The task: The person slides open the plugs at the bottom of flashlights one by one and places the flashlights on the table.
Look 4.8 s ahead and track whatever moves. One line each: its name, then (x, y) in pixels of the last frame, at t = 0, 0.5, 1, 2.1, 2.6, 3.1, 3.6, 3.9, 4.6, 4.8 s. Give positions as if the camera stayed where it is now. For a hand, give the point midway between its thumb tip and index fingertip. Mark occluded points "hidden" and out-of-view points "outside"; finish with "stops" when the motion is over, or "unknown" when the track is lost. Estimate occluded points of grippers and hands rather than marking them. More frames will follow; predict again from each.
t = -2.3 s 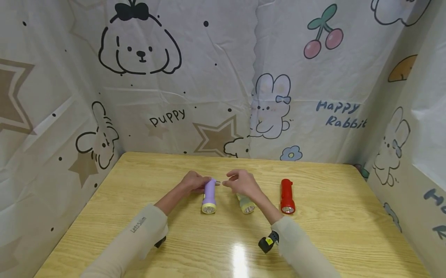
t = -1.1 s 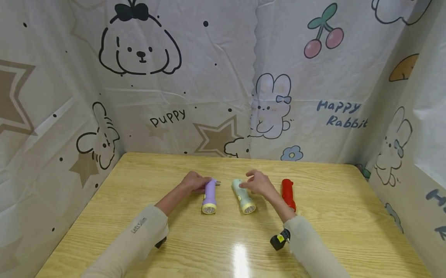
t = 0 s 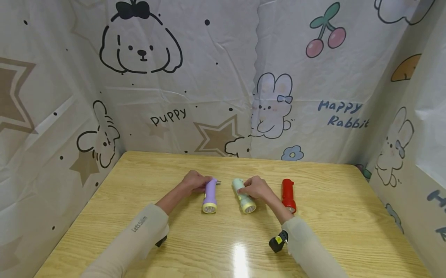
pale green flashlight: (243, 195) (242, 195) (242, 190) (240, 179) stops
left hand: (206, 179) (205, 179) (204, 179) (202, 163) (209, 159) (216, 158) (222, 158) (225, 158) (228, 158) (228, 158)
right hand: (235, 188) (235, 187) (235, 180) (234, 170) stops

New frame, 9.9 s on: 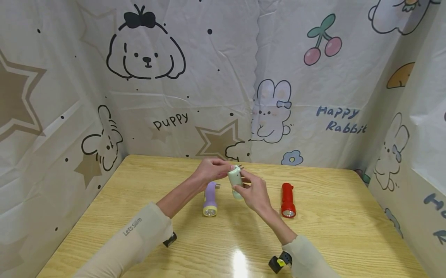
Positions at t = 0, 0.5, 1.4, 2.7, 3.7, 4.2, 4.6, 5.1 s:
pale green flashlight: (236, 182) (235, 183) (236, 187) (240, 192) stops
left hand: (227, 166) (227, 167) (226, 168) (233, 174) (234, 176) stops
right hand: (229, 177) (227, 178) (228, 180) (232, 184) stops

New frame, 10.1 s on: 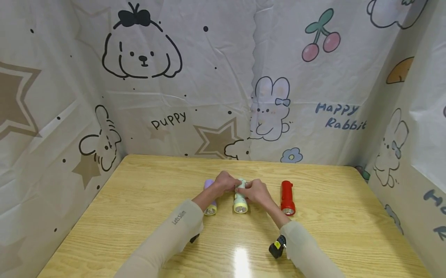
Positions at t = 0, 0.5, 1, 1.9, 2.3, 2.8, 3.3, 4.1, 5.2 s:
right hand: (234, 190) (240, 180) (248, 174) (266, 172) (273, 173) (280, 176) (282, 184) (280, 192) (282, 188)

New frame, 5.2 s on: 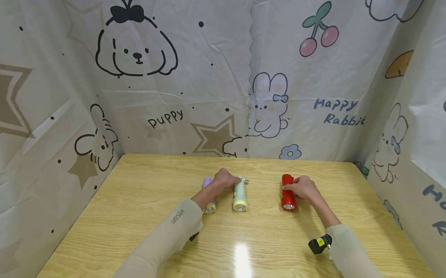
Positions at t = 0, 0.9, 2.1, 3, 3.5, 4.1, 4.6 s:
red flashlight: (288, 192) (285, 187) (280, 182) (277, 181) stops
left hand: (232, 179) (232, 177) (239, 164) (252, 161) (257, 158) (260, 158) (262, 159)
right hand: (281, 186) (279, 180) (275, 172) (271, 172) stops

